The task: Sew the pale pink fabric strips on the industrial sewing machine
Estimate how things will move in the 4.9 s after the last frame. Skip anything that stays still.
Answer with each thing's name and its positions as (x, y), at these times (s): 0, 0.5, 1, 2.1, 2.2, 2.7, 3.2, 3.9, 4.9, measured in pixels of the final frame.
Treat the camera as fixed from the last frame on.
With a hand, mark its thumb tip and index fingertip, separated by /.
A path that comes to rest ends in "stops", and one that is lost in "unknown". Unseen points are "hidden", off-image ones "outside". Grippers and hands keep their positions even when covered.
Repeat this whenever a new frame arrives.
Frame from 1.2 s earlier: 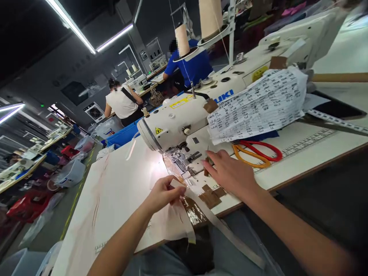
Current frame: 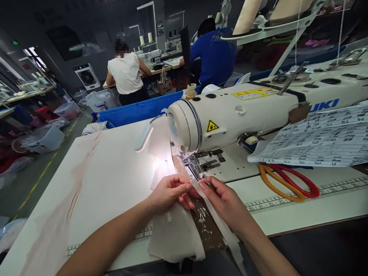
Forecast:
long pale pink fabric strip: (221, 224) (222, 226) (220, 226) (237, 256) (236, 255) (222, 231) (222, 226) (216, 221) (212, 220)
wooden-handled awl: (209, 185) (210, 185) (209, 187) (232, 220) (227, 204) (215, 194) (206, 184) (225, 198) (204, 184)
left hand: (196, 184)/(189, 187) (196, 184)/(190, 189) (195, 184)/(187, 188) (207, 214)/(208, 220) (198, 203)/(200, 207) (190, 200)/(197, 196) (194, 198)/(196, 187) (196, 198)/(196, 184) (193, 197)/(194, 189)
right hand: (200, 182)/(202, 190) (200, 182)/(203, 192) (198, 186)/(200, 192) (228, 218)/(230, 224) (223, 206)/(229, 214) (208, 192)/(217, 199) (203, 183)/(208, 189) (226, 200)/(219, 193) (210, 193)/(202, 183)

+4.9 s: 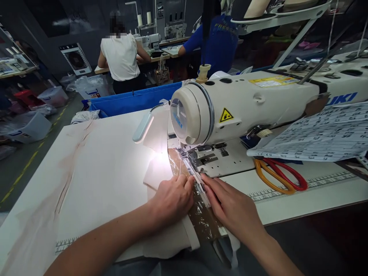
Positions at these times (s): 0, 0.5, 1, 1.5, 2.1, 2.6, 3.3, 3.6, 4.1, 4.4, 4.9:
sheer pink fabric panel with bound edge: (173, 236) (173, 236) (166, 226) (166, 223) (163, 220) (151, 232) (157, 216) (156, 216) (156, 217) (158, 218) (157, 221)
wooden-handled awl: (202, 177) (213, 183) hidden hidden (243, 157) stops
small dark metal blade: hidden hidden hidden hidden (172, 185) (180, 180) (166, 186) (162, 179) (159, 178) (163, 189) (161, 185)
left hand: (191, 190)/(192, 181) (191, 191)/(193, 177) (180, 186)/(179, 181) (175, 190)/(174, 184) (166, 201)/(163, 204) (165, 235)/(166, 232) (150, 204)/(160, 188) (149, 201)/(159, 187) (149, 198)/(158, 186) (149, 197)/(158, 186) (148, 203)/(159, 190)
right hand: (209, 186)/(201, 176) (224, 192)/(213, 181) unknown

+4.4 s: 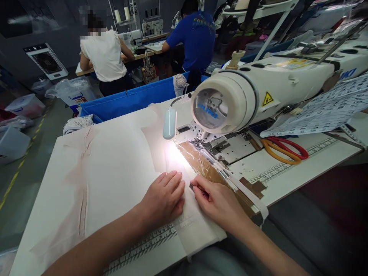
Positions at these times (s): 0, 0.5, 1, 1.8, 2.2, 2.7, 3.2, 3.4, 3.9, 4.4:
sheer pink fabric panel with bound edge: (192, 217) (192, 220) (191, 225) (189, 222) (190, 224) (191, 221) (192, 224) (194, 222) (196, 227) (198, 228)
small dark metal blade: (193, 186) (190, 183) (190, 186) (189, 186) (189, 187) (199, 196) (198, 197) (213, 214) (201, 198) (208, 209)
left hand: (181, 198)/(186, 185) (182, 204)/(188, 188) (182, 204)/(187, 188) (176, 205)/(185, 189) (177, 208)/(185, 190) (177, 212)/(187, 193) (178, 218)/(190, 197) (177, 212)/(189, 197) (185, 219)/(194, 203) (183, 220)/(194, 204)
right hand: (197, 184)/(195, 190) (195, 186)/(191, 186) (197, 191)/(192, 195) (197, 190)/(191, 190) (197, 194)/(192, 198) (207, 199)/(199, 199) (209, 206)/(200, 207) (220, 216)/(210, 217) (209, 201)/(201, 202) (217, 216)/(207, 215)

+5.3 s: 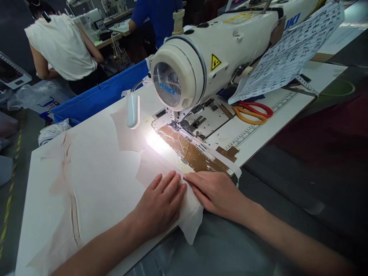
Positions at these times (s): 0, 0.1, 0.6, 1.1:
sheer pink fabric panel with bound edge: (189, 207) (190, 206) (193, 203) (183, 195)
small dark metal blade: (185, 179) (191, 182) (197, 179) (211, 136)
left hand: (179, 203)/(186, 187) (178, 204)/(185, 187) (179, 203)/(186, 185) (165, 180)/(164, 166)
right hand: (195, 184)/(188, 185) (199, 186)/(193, 189) (203, 180)/(197, 182) (208, 142)/(204, 138)

